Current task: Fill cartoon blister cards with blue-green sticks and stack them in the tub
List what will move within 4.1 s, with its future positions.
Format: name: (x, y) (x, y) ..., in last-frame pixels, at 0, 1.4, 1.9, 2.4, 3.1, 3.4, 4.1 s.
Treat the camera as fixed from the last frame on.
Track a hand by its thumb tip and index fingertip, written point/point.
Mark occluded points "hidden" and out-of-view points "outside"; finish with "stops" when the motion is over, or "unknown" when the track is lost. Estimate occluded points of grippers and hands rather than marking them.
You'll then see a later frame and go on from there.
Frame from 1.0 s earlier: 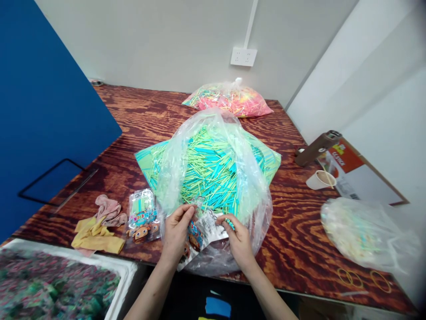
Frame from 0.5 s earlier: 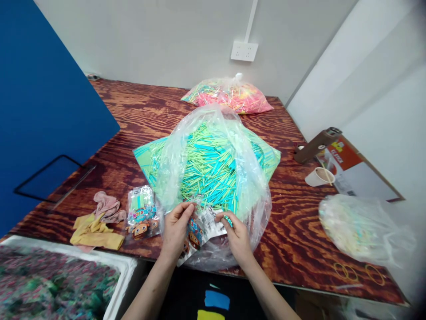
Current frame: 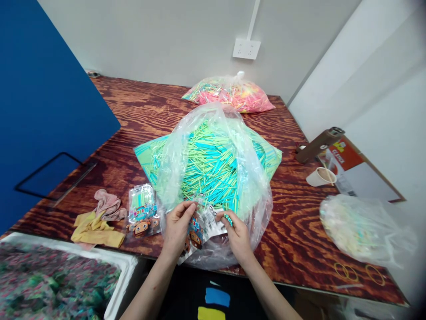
cartoon-printed foil pouch: (198, 229) (200, 227) (200, 225) (206, 227) (208, 228) (210, 223) (212, 224)
bunch of blue-green sticks: (228, 220) (229, 217) (229, 200) (228, 180) (225, 196) (220, 195) (218, 207)
left hand: (195, 206)/(196, 205) (197, 203)/(198, 203) (198, 204)/(200, 203) (207, 209)/(210, 209) (207, 212)/(210, 213) (208, 210)/(210, 207) (212, 211)/(214, 210)
right hand: (223, 217)/(217, 218) (223, 215)/(218, 217) (230, 191)/(226, 197) (227, 171)/(223, 177) (224, 187)/(222, 192) (221, 194)/(216, 185) (231, 179)/(223, 181)

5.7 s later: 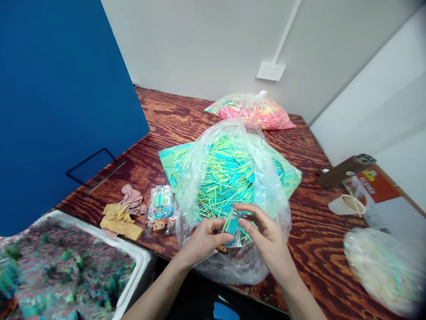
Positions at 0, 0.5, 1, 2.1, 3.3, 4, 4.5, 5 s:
cartoon-printed foil pouch: (229, 234) (224, 241) (163, 204) (160, 208) stops
bunch of blue-green sticks: hidden hidden hidden hidden (250, 193) (240, 214) (232, 230) (244, 231)
left hand: (237, 238)/(237, 238) (236, 235)/(235, 233) (165, 190)/(161, 186) (218, 234)/(221, 225) (218, 235)/(222, 225) (237, 241)/(242, 216) (227, 238)/(234, 219) (223, 235)/(220, 225)
right hand: (240, 219)/(235, 212) (234, 229)/(227, 220) (233, 233)/(235, 237) (245, 220)/(248, 223) (247, 194)/(248, 203) (230, 230)/(225, 221) (229, 231)/(221, 225) (240, 231)/(233, 231)

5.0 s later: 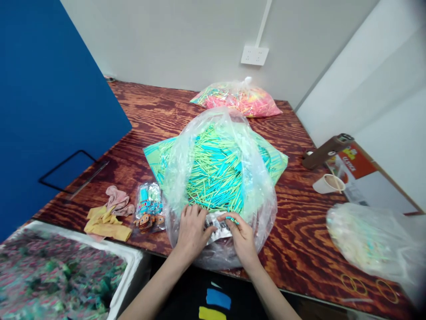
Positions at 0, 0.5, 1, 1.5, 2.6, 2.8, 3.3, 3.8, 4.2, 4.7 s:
cartoon-printed foil pouch: (212, 228) (211, 229) (209, 230) (207, 230) (205, 228) (204, 229) (206, 228) (203, 229) (200, 228) (207, 232)
bunch of blue-green sticks: (231, 219) (235, 219) (236, 219) (236, 218) (233, 213) (233, 211) (234, 209) (228, 193) (223, 181) (224, 189)
left hand: (214, 225)/(209, 216) (208, 213)/(208, 219) (202, 213)/(205, 218) (200, 209)/(203, 213) (198, 209)/(201, 215) (196, 205)/(198, 211) (200, 204)/(202, 211) (197, 205)/(199, 213) (197, 207)/(200, 212) (208, 212)/(211, 216)
right hand: (227, 219)/(221, 220) (231, 218)/(224, 218) (232, 218)/(226, 218) (231, 217)/(225, 218) (228, 213)/(223, 212) (228, 211)/(223, 210) (233, 206)/(229, 207) (220, 199)/(214, 201) (220, 184)/(220, 187) (222, 183)/(222, 185)

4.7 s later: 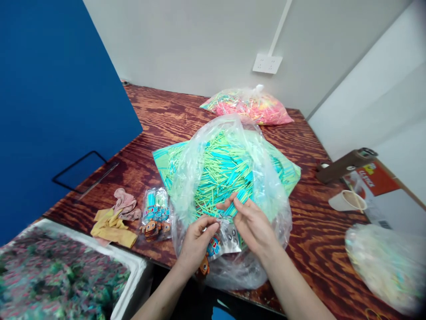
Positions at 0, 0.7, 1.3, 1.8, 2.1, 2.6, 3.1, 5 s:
cartoon-printed foil pouch: (216, 245) (216, 247) (219, 245) (220, 250) (222, 251) (217, 263) (181, 253) (164, 223)
bunch of blue-green sticks: (237, 203) (239, 205) (226, 226) (225, 237) (227, 237) (222, 247) hidden hidden
left hand: (217, 224)/(220, 228) (221, 227)/(222, 230) (220, 227)/(220, 222) (223, 229)/(222, 226) (226, 231)/(224, 228) (225, 232)/(224, 229) (190, 225)/(191, 224) unknown
right hand: (235, 196)/(235, 197) (242, 196)/(240, 200) (235, 213)/(228, 214) (231, 224)/(224, 225) (235, 224)/(227, 225) (229, 228)/(219, 230) (238, 228)/(231, 228) (239, 232)/(235, 235)

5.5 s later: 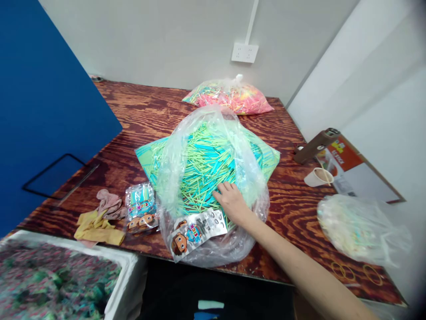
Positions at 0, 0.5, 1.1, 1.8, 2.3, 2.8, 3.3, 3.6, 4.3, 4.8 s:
cartoon-printed foil pouch: (198, 232) (198, 232) (198, 232) (198, 232) (198, 232) (198, 232) (207, 227) (204, 228) (192, 226) (196, 228)
bunch of blue-green sticks: hidden hidden (228, 180) (225, 185) (222, 200) (219, 216) (226, 215) (229, 215) (237, 210) (231, 208)
right hand: (218, 197)/(216, 197) (221, 186)/(216, 185) (225, 180)/(222, 185) (224, 186)/(227, 194) (211, 213)/(207, 209) (213, 217)/(207, 218) (221, 213)/(214, 214) (223, 213)/(216, 215) (229, 209)/(225, 210) (233, 212)/(229, 216)

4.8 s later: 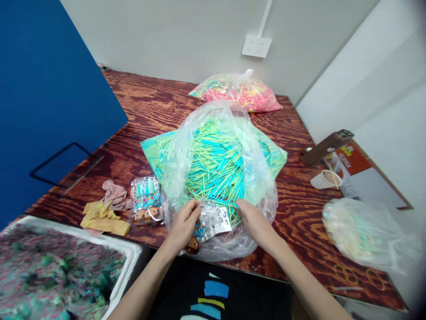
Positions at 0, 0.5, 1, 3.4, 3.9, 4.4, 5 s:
cartoon-printed foil pouch: (204, 224) (206, 226) (213, 232) (151, 200) stops
bunch of blue-green sticks: (236, 205) (240, 199) (235, 192) hidden hidden hidden hidden
left hand: (202, 207)/(202, 212) (205, 209)/(208, 213) (217, 215)/(217, 219) (148, 180)/(144, 180) (151, 178)/(142, 170) (148, 181)/(134, 170) (148, 186)/(144, 179)
right hand: (238, 210)/(235, 214) (241, 201)/(235, 203) (235, 185)/(233, 185) unknown

